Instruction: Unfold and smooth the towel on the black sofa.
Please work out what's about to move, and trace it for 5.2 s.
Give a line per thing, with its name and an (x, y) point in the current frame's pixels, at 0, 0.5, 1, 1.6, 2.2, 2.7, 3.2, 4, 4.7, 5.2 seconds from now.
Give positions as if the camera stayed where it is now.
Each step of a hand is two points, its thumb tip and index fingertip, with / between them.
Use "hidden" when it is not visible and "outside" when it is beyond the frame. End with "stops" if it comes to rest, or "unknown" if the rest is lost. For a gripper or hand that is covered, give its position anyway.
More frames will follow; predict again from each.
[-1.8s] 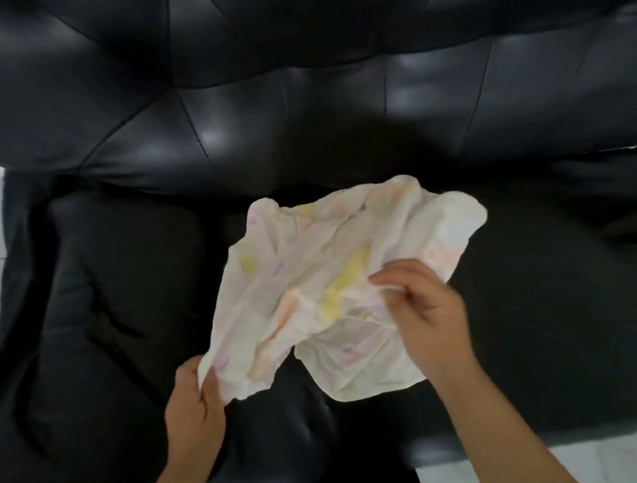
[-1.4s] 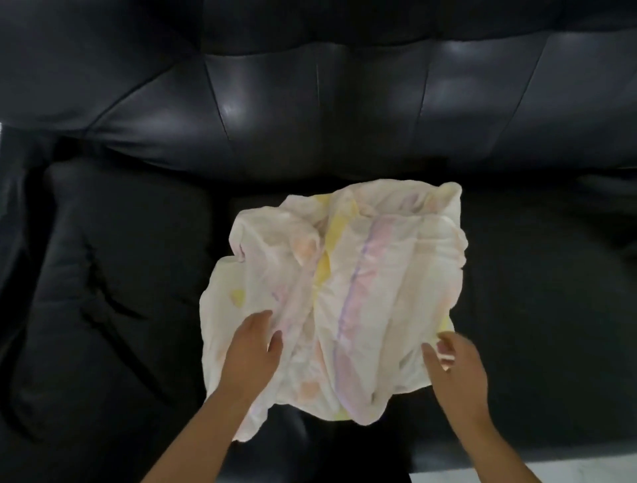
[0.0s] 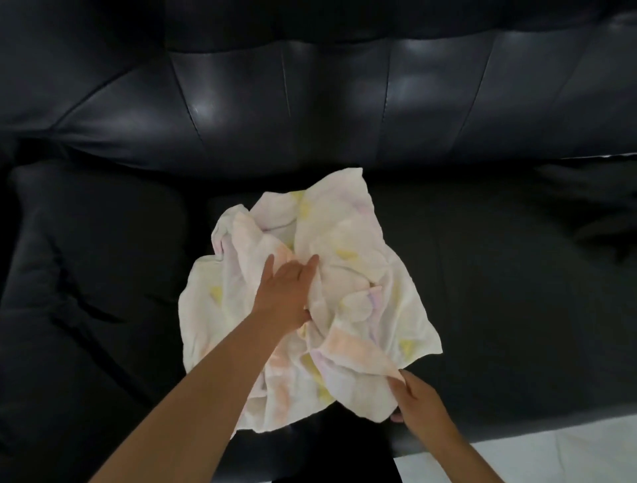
white towel with pastel stripes: (318, 304) (286, 306) (272, 309) (305, 336) (298, 331) (328, 312) (317, 310) (152, 302) (187, 330) (201, 328)
left hand: (309, 302)/(312, 250) (204, 378)/(226, 401) (122, 401)/(129, 375) (236, 388)/(246, 378) (226, 390)/(232, 364) (256, 325)/(260, 296) (199, 299)/(215, 290) outside (80, 375)/(75, 358) (188, 336)/(175, 287)
right hand: (390, 375)/(380, 379) (286, 267)/(277, 243) (291, 328)/(314, 302) (366, 474)/(394, 470) (397, 298)/(380, 329) (430, 287)/(435, 275) (362, 328)/(370, 335) (177, 352)/(188, 295) (212, 346)/(228, 317) (372, 350)/(332, 367)

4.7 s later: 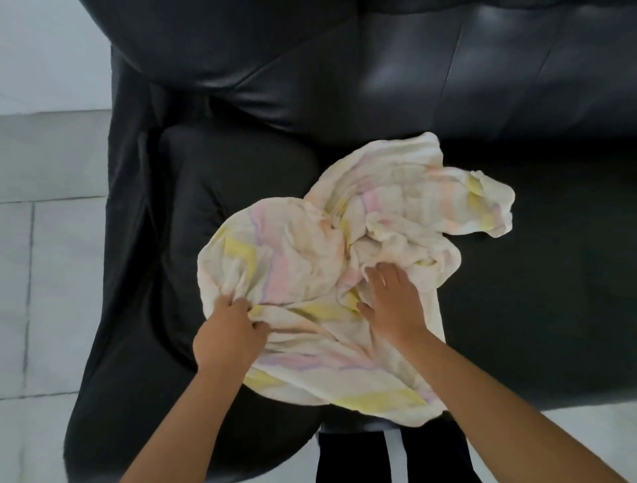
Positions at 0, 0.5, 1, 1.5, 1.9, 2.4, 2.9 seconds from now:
white towel with pastel stripes: (338, 284) (381, 277) (409, 301) (511, 320) outside outside outside
left hand: (258, 317)/(243, 304) (357, 285)/(339, 242) (369, 281)/(366, 280) (316, 291)/(315, 291) (510, 441)/(517, 458) (523, 381)/(498, 376) unknown
right hand: (357, 301)/(365, 276) (561, 298)/(557, 304) (489, 314)/(515, 306) outside outside outside outside

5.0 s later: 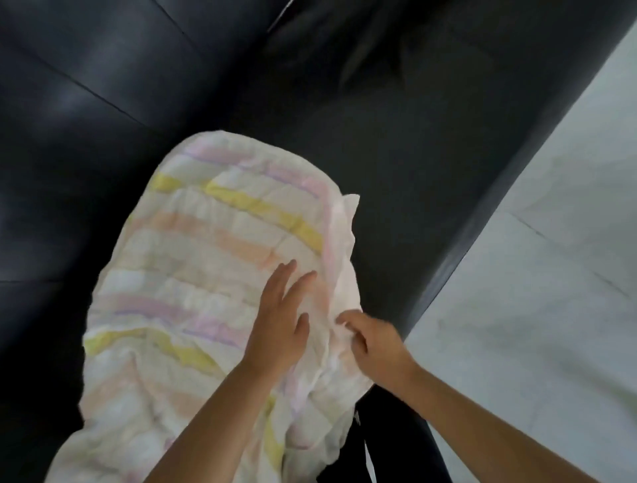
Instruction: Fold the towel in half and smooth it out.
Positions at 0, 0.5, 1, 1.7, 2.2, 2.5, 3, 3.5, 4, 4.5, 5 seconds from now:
white towel with pastel stripes: (214, 314) (248, 323) (226, 313) (268, 353) (241, 337) (242, 293) (263, 308) (245, 289) (285, 300) (143, 246) (218, 279)
left hand: (308, 309)/(315, 271) (235, 311)/(206, 318) (241, 232)/(243, 211) (266, 345)/(261, 365) (164, 267)/(157, 254) (156, 323)/(144, 320) (217, 327)/(207, 303) (171, 315)/(190, 310) (237, 250)/(241, 259) (49, 326)/(32, 376) (161, 346)/(171, 344)
right hand: (359, 328)/(339, 314) (374, 264)/(368, 268) (354, 277)/(350, 287) (332, 228)/(321, 220) (297, 233)/(300, 231) (320, 194)/(305, 186) (284, 221)/(297, 231) (310, 93)/(282, 101) (308, 196)/(338, 197) outside (243, 285)/(267, 258)

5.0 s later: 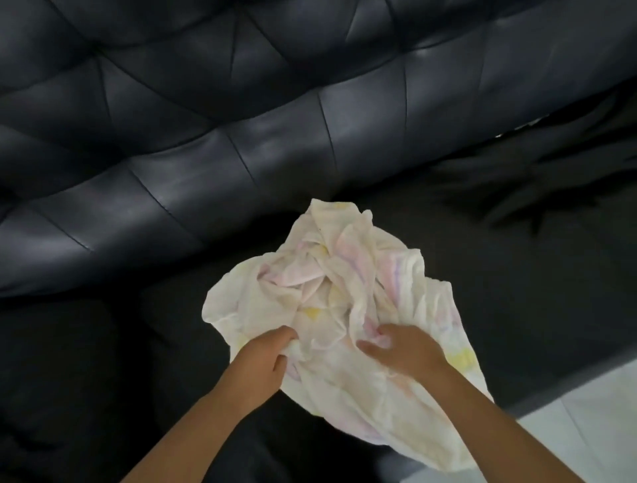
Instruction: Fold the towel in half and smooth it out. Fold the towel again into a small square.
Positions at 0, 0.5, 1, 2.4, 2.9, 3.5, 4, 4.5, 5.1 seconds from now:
white towel with pastel stripes: (343, 324) (341, 323) (367, 323) hidden hidden hidden outside (226, 396) (241, 392)
left hand: (282, 352)/(297, 357) (284, 309)/(294, 317) (371, 337)/(374, 341) unknown
right hand: (358, 339)/(375, 325) (346, 263)/(348, 274) (396, 329)/(381, 336) unknown

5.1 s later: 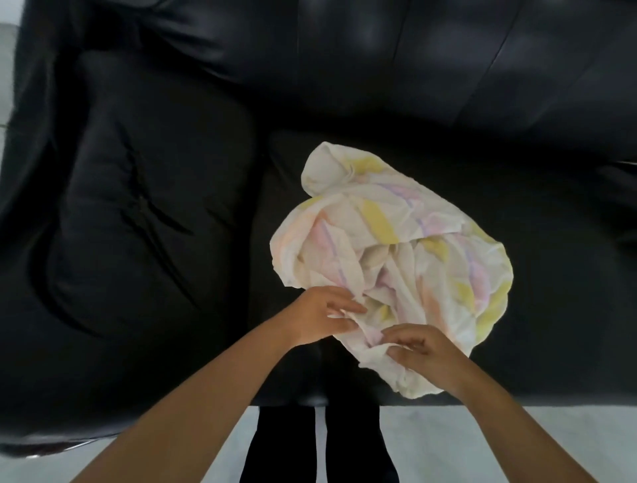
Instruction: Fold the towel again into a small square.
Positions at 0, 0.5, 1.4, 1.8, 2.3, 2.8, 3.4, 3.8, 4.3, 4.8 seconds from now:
white towel with pastel stripes: (396, 264) (409, 265) (399, 295) (357, 299) (318, 297) (383, 299) (325, 278) (316, 309) (327, 299) (330, 286)
left hand: (353, 326)/(363, 310) (347, 320)/(367, 326) (205, 408)/(205, 407) (123, 446)/(126, 450) outside (192, 370)/(185, 376) (52, 421)/(57, 419) (151, 401)/(132, 421) (116, 460)/(136, 448) (81, 379)/(78, 383)
right hand: (384, 348)/(378, 350) (369, 343)/(348, 324) (346, 367)/(327, 351) (267, 344)/(237, 332) (331, 295)/(337, 281) (469, 303)/(505, 275) (231, 240)/(231, 261) (252, 417)/(260, 413) (221, 359)/(234, 332) (327, 275)/(327, 259)

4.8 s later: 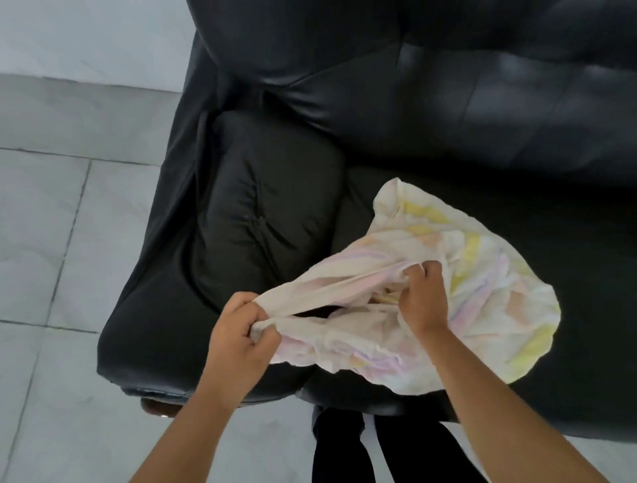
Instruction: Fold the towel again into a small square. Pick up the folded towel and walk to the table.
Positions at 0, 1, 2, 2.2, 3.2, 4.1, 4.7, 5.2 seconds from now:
white towel with pastel stripes: (428, 289) (405, 298) (380, 292) (381, 285) (389, 306) (400, 292) (397, 296) (400, 291)
left hand: (274, 335)/(269, 339) (195, 305)/(197, 313) (181, 333)/(177, 345) (185, 324)/(178, 343) (271, 329)/(267, 337) (291, 309)/(285, 312) (276, 295)/(268, 309) (274, 288)/(272, 303)
right hand: (410, 286)/(407, 274) (413, 267)/(412, 280) (373, 307)/(375, 305) (371, 302)/(374, 291) (433, 347)/(430, 342) (471, 320)/(456, 307) (507, 380)/(479, 361) (434, 380)/(422, 375)

